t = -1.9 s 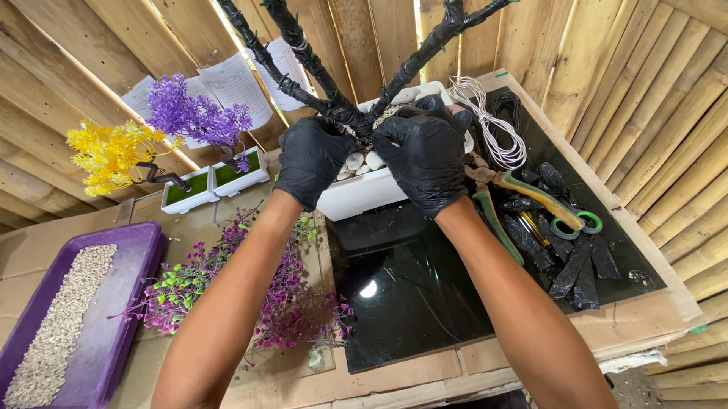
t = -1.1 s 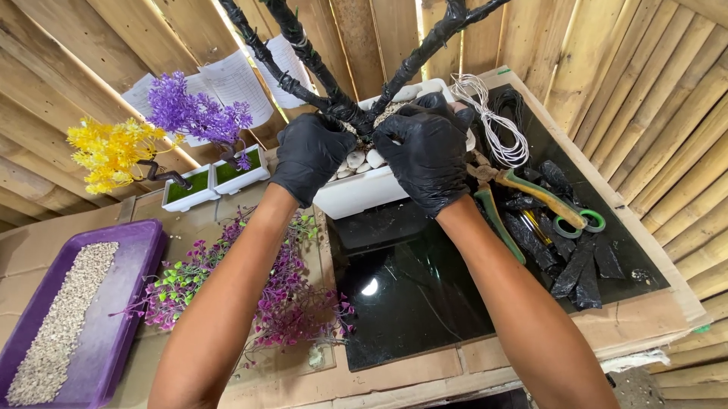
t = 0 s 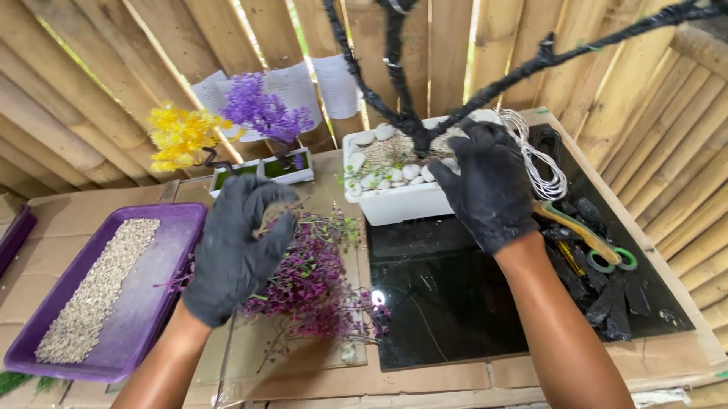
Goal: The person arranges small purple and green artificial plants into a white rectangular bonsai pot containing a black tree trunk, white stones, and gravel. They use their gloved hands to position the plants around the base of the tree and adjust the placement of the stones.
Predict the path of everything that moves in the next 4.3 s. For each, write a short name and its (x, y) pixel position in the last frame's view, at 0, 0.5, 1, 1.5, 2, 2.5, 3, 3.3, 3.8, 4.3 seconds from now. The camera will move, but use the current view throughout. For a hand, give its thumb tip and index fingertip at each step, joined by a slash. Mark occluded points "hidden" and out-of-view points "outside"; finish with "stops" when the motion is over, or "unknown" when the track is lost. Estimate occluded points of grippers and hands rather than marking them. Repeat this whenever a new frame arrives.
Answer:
green artificial sprig: hidden hidden (277, 224) (353, 220) (412, 252) (454, 224) (436, 230) (462, 205) hidden hidden
left hand: (296, 217)/(293, 196) (232, 295)/(220, 252) (257, 303)/(242, 261) (266, 302)/(256, 258) (380, 328)/(363, 286) (405, 223)/(404, 240) (430, 213)/(435, 225) (408, 216)/(412, 220) (354, 171)/(347, 141) (363, 185)/(347, 148)
right hand: (427, 163)/(444, 143) (296, 248)/(280, 237) (297, 217)/(288, 223) (341, 216)/(332, 207) (428, 286)/(397, 263) (495, 227)/(502, 193) (445, 218)/(441, 208) (465, 194)/(457, 187) (451, 149)/(458, 141) (442, 152)/(451, 141)

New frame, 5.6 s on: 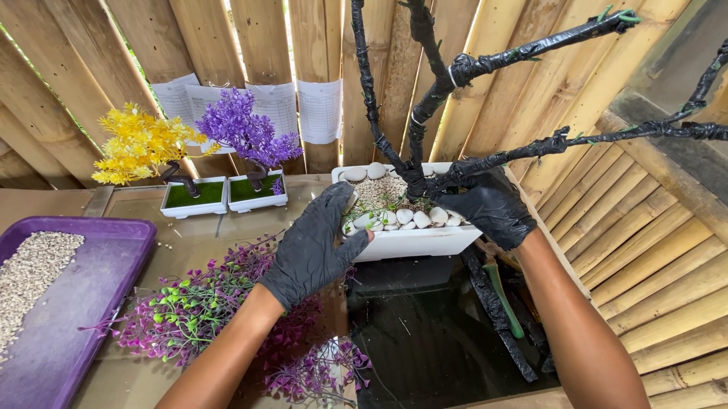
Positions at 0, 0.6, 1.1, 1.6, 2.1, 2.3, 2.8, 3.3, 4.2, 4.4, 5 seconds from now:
green artificial sprig: hidden hidden hidden hidden hidden hidden hidden hidden (470, 195) (467, 214) (467, 214)
left hand: (368, 244)/(349, 187) (369, 252)/(349, 191) (370, 247)/(349, 190) (370, 244)/(348, 188) (371, 247)/(349, 189) (372, 248)/(350, 188) (370, 246)/(350, 188) (371, 245)/(350, 187) (371, 236)/(350, 180) (370, 244)/(351, 183) (334, 239)/(321, 176)
right hand: (427, 200)/(431, 190) (417, 200)/(425, 191) (411, 200)/(423, 191) (413, 206)/(428, 193) (416, 201)/(435, 193) (414, 203)/(431, 193) (423, 201)/(440, 195) (421, 195)/(440, 194) (453, 188)/(461, 178) (486, 186)/(477, 174) (472, 224)/(457, 207)

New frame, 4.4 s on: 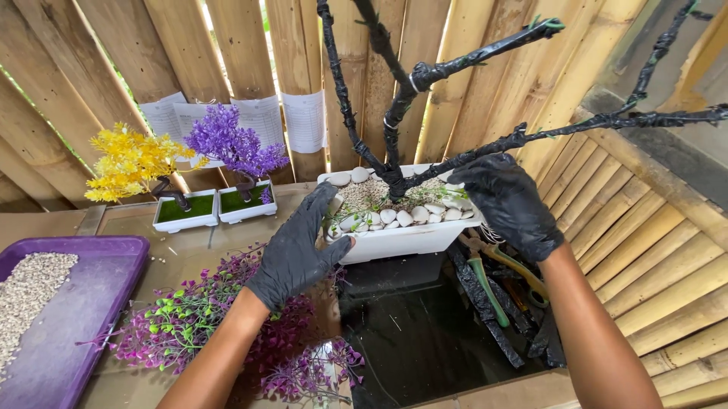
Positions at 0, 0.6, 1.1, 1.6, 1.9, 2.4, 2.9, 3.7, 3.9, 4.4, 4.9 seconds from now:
green artificial sprig: hidden hidden hidden (201, 322) (198, 326) (236, 311) (275, 326) (399, 370) stops
green artificial sprig: hidden hidden hidden hidden hidden hidden hidden (169, 331) (187, 308) (174, 303) (322, 322)
left hand: (353, 243)/(332, 187) (317, 238)/(301, 180) (179, 353)/(183, 325) (187, 355)/(185, 346) (170, 349)/(170, 341) (224, 341)/(217, 313) (276, 375)/(258, 321) outside/(252, 356) outside/(263, 358) outside/(252, 358) outside/(250, 366)
right hand: (460, 182)/(450, 171) (450, 219)/(434, 204) (265, 317)/(274, 319) (229, 353)/(236, 336) (221, 338)/(229, 327) (270, 297)/(270, 282) (313, 307)/(308, 302) (341, 316)/(320, 299) (238, 288)/(233, 297) (232, 259)/(227, 266) (393, 293)/(387, 293)

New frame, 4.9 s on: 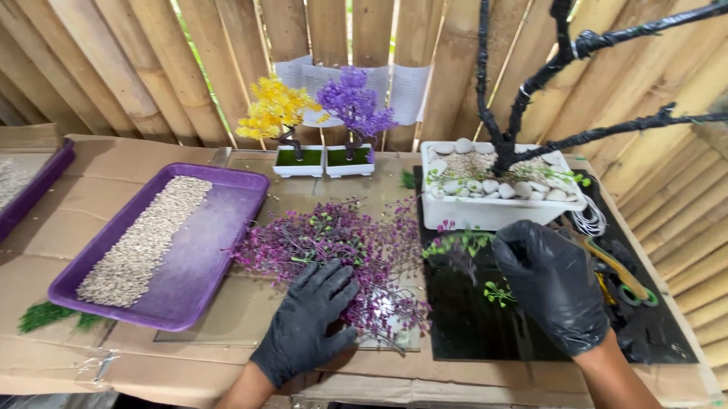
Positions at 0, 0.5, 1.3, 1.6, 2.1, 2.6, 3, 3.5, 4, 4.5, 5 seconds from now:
green artificial sprig: (461, 242) (453, 249) (503, 228) (493, 273) stops
green artificial sprig: hidden hidden (396, 333) (396, 333) (468, 299) hidden hidden hidden hidden hidden hidden
purple artificial sprig: (457, 257) (442, 256) (461, 327) (379, 165) (312, 147) hidden hidden hidden hidden hidden hidden
green artificial sprig: hidden hidden hidden hidden hidden hidden hidden hidden hidden (319, 260) (301, 216)
left hand: (357, 331)/(359, 286) (410, 270)/(411, 254) (418, 303)/(422, 314) (365, 226)/(381, 234) (335, 209)/(356, 212) (273, 256)/(266, 246) (294, 272)/(265, 251) (333, 261)/(315, 230) (308, 269)/(313, 250) (304, 256)/(305, 244) (274, 234)/(268, 239)
right hand: (506, 243)/(500, 242) (487, 250)/(495, 246) (542, 241)/(537, 255) (514, 288)/(526, 261) (452, 304)/(430, 293) (410, 248)/(409, 248) (321, 231)/(320, 222) (339, 190)/(348, 195) (514, 272)/(500, 258) (343, 237)/(343, 250) (375, 227)/(376, 221)

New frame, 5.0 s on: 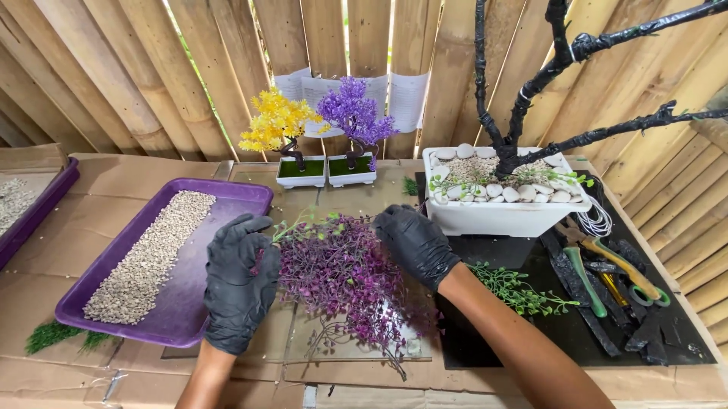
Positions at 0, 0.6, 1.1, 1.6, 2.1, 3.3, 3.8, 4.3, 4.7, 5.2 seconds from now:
green artificial sprig: (305, 227) (361, 260) (351, 246) (317, 243) (285, 192) (485, 280) (511, 314) stops
green artificial sprig: hidden hidden hidden hidden hidden hidden (511, 249) (513, 233) (514, 168) (513, 171)
left hand: (278, 246)/(272, 252) (339, 261)/(341, 255) (319, 255)/(325, 242) (307, 245)/(319, 247) (288, 206)/(291, 200) (468, 283)/(452, 294) (482, 278)/(483, 251) (523, 233)/(524, 225) (519, 167)/(512, 165) (514, 169)/(510, 164)
right hand: (379, 236)/(380, 229) (371, 256)/(368, 244) (381, 223)/(375, 205) (370, 222)/(362, 213) (395, 236)/(396, 229) (532, 277)/(526, 273) (533, 267)/(535, 256) (531, 240)/(531, 230) (540, 181)/(545, 177) (531, 178)/(535, 175)

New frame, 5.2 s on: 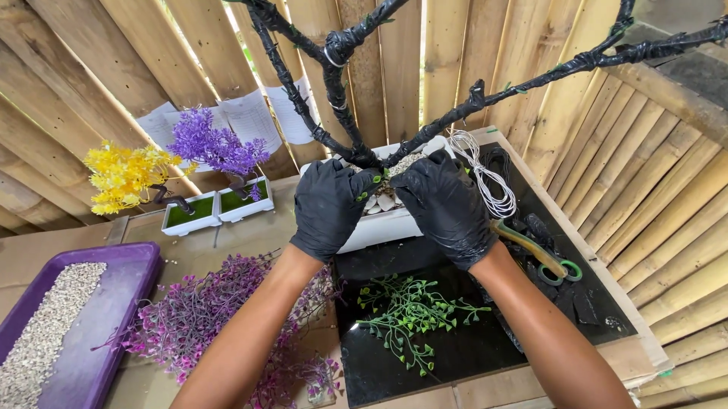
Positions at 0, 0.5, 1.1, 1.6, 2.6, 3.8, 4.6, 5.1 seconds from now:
green artificial sprig: (375, 182) (376, 181) (378, 182) (383, 189) (395, 195) (388, 194) (380, 192) (376, 187)
left hand: (378, 178)/(375, 174) (380, 180)/(368, 168) (379, 187)/(371, 177) (381, 190)/(368, 178) (386, 191)/(380, 176) (382, 195)/(380, 171) (376, 202)/(367, 170) (377, 192)/(363, 176)

